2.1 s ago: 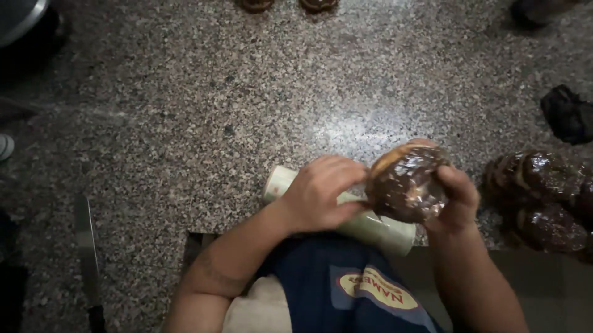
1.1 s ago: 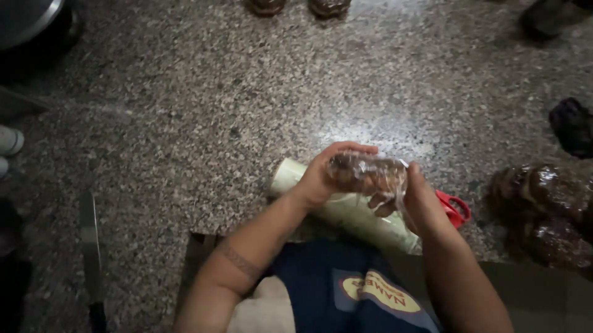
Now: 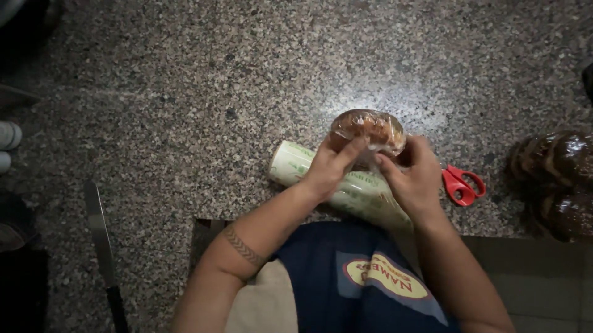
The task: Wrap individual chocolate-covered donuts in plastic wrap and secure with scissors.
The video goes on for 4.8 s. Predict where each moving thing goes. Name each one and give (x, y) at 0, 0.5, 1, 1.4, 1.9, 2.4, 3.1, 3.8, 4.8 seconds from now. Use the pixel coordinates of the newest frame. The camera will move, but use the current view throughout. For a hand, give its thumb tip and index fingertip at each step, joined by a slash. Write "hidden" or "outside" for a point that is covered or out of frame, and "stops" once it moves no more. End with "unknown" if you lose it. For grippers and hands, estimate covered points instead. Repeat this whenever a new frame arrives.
chocolate-covered donut: (368, 132) (360, 130) (365, 137) (368, 131) (374, 129) (370, 125) (413, 186) (462, 210) outside
roll of plastic wrap: (344, 187) (344, 187) (344, 187) (344, 187) (344, 187) (344, 187) (344, 187) (344, 187) (368, 181)
red-handled scissors: (448, 176) (448, 176) (444, 173) (467, 181) (433, 180) (421, 184) (445, 163) stops
left hand: (361, 140)/(368, 125) (346, 131)/(365, 131) (361, 147)/(367, 130) (366, 148)/(371, 127) (374, 154)/(380, 129) (368, 144)/(371, 120) (407, 194)/(403, 178) (460, 182)/(478, 173) (368, 188)/(355, 154)
right hand: (379, 156)/(392, 139) (373, 172)/(357, 156) (463, 185)/(466, 171) (481, 195)/(474, 181) (478, 209)/(467, 166) (454, 201)/(439, 178) (436, 176)/(413, 169) (478, 225)/(465, 184) outside

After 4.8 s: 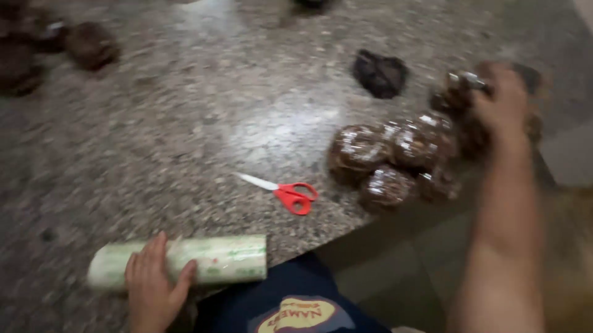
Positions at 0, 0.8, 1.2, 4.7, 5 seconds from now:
chocolate-covered donut: (491, 88) hidden hidden (488, 119) (488, 119)
roll of plastic wrap: (179, 262) (181, 286) (156, 299) (217, 260) (217, 260)
left hand: (190, 264)/(163, 238) (144, 330)/(144, 324) outside outside outside/(2, 58)
right hand: (471, 95)/(487, 71) (189, 328)/(170, 296) (185, 329)/(171, 327) unknown

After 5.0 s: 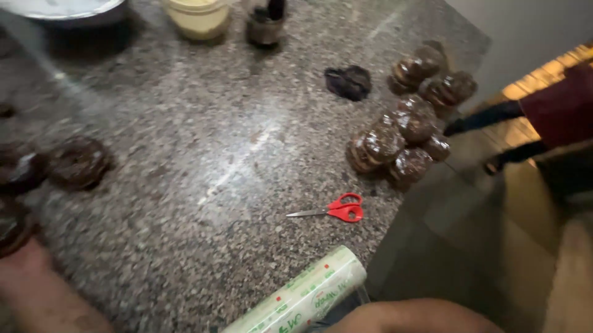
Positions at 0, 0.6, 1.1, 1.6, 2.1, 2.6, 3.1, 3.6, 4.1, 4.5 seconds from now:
chocolate-covered donut: (11, 225) outside outside outside outside outside outside outside (304, 321) (301, 305)
left hand: outside outside/(276, 327) outside outside outside outside/(308, 328) outside/(317, 331) outside outside outside

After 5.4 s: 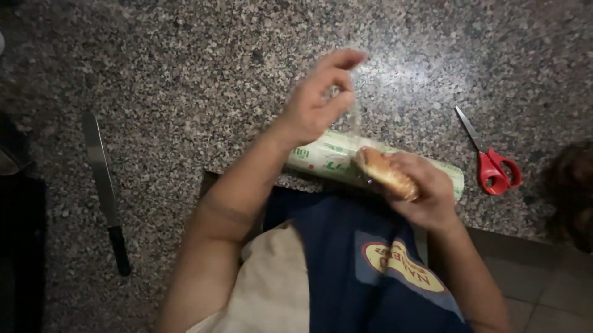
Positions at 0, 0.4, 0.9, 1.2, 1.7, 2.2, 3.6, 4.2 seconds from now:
chocolate-covered donut: (387, 174) (366, 186) (398, 151) (419, 148) (438, 181) (403, 215) (382, 108) (387, 128)
left hand: (351, 98)/(348, 98) (389, 161)/(392, 154) (361, 170)/(365, 131) (364, 169)/(368, 144) (394, 210)/(391, 196) (390, 222)/(437, 213) (378, 122)/(386, 103) (383, 150)/(400, 128)
right hand: (385, 195)/(395, 166) (371, 200)/(365, 184) (405, 155)/(401, 123) (443, 156)/(421, 114) (496, 162)/(430, 126) (423, 168)/(386, 145) (380, 184)/(384, 158) (477, 178)/(487, 163)

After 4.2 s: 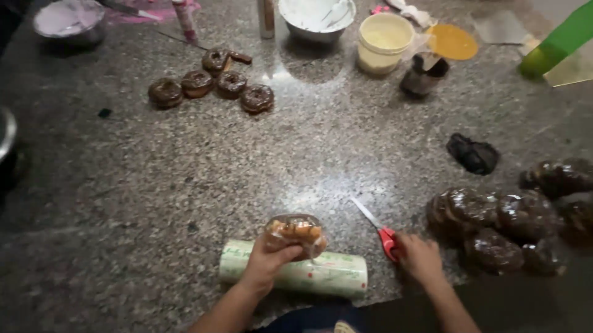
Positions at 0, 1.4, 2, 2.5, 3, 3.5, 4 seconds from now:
chocolate-covered donut: (295, 235) (250, 224) (249, 228) (269, 227) (348, 272) (352, 262) (376, 260)
red-handled scissors: (383, 231) (349, 244) (344, 246) (372, 235) (381, 226) stops
left hand: (298, 250)/(303, 232) (301, 228)/(300, 209) (300, 229)/(299, 208) (294, 244)/(293, 214) (327, 249)/(322, 230) (332, 245)/(336, 225) (303, 234)/(312, 222)
right hand: (398, 251)/(397, 237) (377, 258)/(354, 238) (372, 259)/(348, 238) (393, 249)/(382, 232) (348, 252)/(331, 236) (336, 260)/(333, 231) (363, 259)/(341, 242)

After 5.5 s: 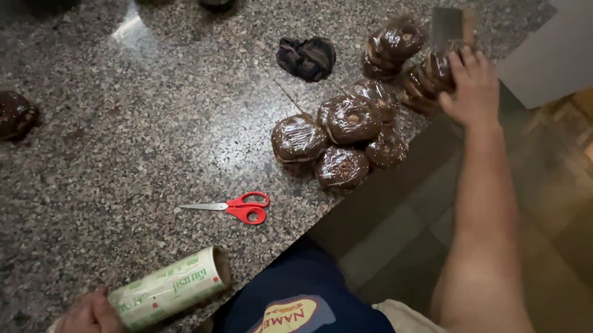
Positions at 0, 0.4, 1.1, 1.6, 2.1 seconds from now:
chocolate-covered donut: (451, 67) (441, 68) (152, 276) stops
roll of plastic wrap: (148, 296) (143, 296) (167, 307) (144, 323) (147, 325)
left hand: (99, 297)/(102, 292) (101, 294)/(103, 291) (111, 322)/(101, 302) outside/(116, 329) outside
right hand: (449, 89)/(457, 54) (443, 86)/(461, 51) (271, 239)/(265, 212) (186, 312)/(170, 279) outside

